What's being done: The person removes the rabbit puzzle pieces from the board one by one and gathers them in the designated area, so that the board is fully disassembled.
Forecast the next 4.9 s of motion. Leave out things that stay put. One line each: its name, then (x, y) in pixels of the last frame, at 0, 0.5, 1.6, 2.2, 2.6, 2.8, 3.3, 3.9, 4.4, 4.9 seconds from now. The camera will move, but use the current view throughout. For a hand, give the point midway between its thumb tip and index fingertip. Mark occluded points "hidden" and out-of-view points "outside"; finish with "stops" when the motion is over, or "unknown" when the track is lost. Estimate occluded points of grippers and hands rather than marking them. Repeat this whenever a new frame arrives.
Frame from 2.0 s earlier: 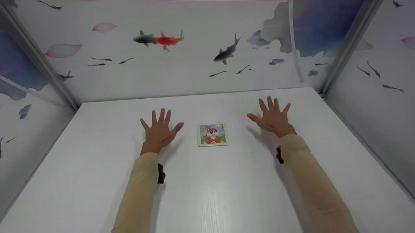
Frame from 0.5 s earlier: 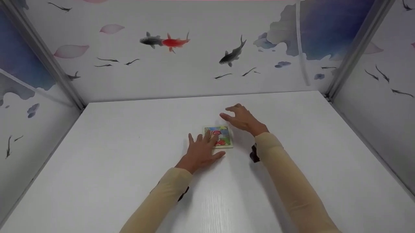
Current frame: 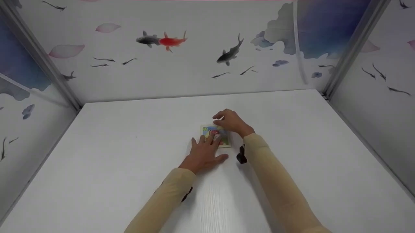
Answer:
green and blue corner puzzle piece: (207, 130) (207, 130) (206, 130) (206, 129) (208, 126) (214, 122) (238, 124) (243, 129) stops
right hand: (217, 121) (213, 127) (212, 127) (211, 126) (213, 122) (219, 118) (241, 120) (247, 126) (240, 121) (225, 120)

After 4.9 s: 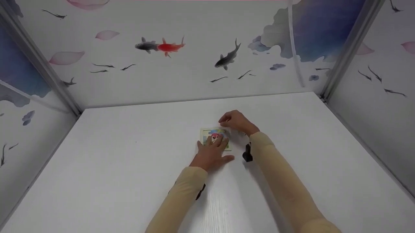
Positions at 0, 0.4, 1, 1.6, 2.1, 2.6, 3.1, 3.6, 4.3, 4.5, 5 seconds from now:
blue puzzle piece with red cap: (215, 133) (215, 133) (213, 133) (213, 132) (212, 131) (221, 124) (247, 127) (250, 133) stops
right hand: (224, 124) (218, 128) (214, 133) (215, 132) (215, 130) (224, 123) (247, 124) (252, 131) (235, 125) (228, 128) (224, 134)

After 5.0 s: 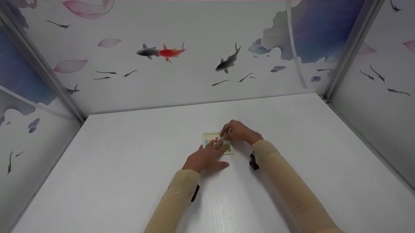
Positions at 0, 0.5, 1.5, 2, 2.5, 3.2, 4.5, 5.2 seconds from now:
yellow and blue corner puzzle piece: (224, 136) (224, 136) (265, 128) (265, 133) stops
right hand: (226, 138) (226, 136) (266, 125) (268, 132) (260, 121) (226, 125) (216, 141) (218, 136)

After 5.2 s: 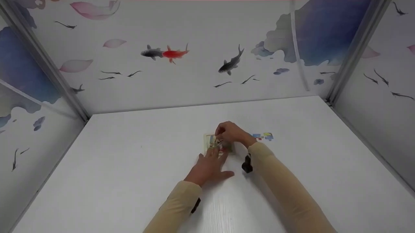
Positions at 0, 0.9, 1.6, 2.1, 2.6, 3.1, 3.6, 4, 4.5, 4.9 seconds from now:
light blue puzzle piece with yellow stripe: (213, 140) (243, 142) (245, 146) stops
rabbit face puzzle piece: (219, 142) (219, 142) (219, 142) (219, 142) (219, 142) (219, 142) (219, 142) (219, 142) (225, 136) (248, 135)
right hand: (220, 137) (248, 140) (251, 147) (252, 144) (238, 136) (227, 138) (224, 139) (222, 139) (228, 131) (250, 130)

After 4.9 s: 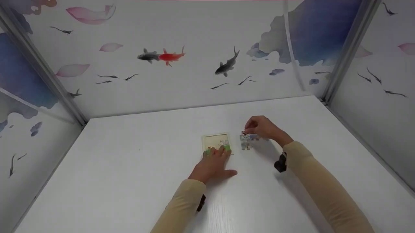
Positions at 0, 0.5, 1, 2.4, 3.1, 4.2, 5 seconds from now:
rabbit face puzzle piece: (245, 136) (257, 144) (256, 144) hidden (255, 144) stops
pale blue and green puzzle piece: (225, 143) (225, 143) (225, 143) (224, 142) (243, 128) (268, 144) (267, 145)
right hand: (248, 131) (260, 140) (258, 143) (229, 140) (248, 126) (274, 143) (245, 135)

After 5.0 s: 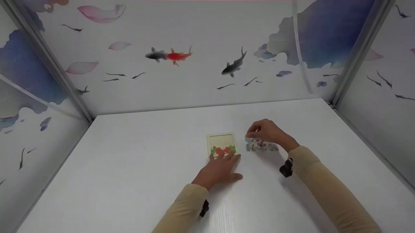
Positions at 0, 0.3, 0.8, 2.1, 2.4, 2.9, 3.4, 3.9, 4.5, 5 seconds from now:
green and red corner puzzle piece: (214, 151) (214, 151) (214, 151) (214, 151) (214, 150) (231, 142) (249, 153) (253, 156) stops
right hand: (250, 136) (237, 137) (224, 143) (219, 145) (218, 145) (234, 137) (250, 146) (253, 151) (242, 141) (231, 144)

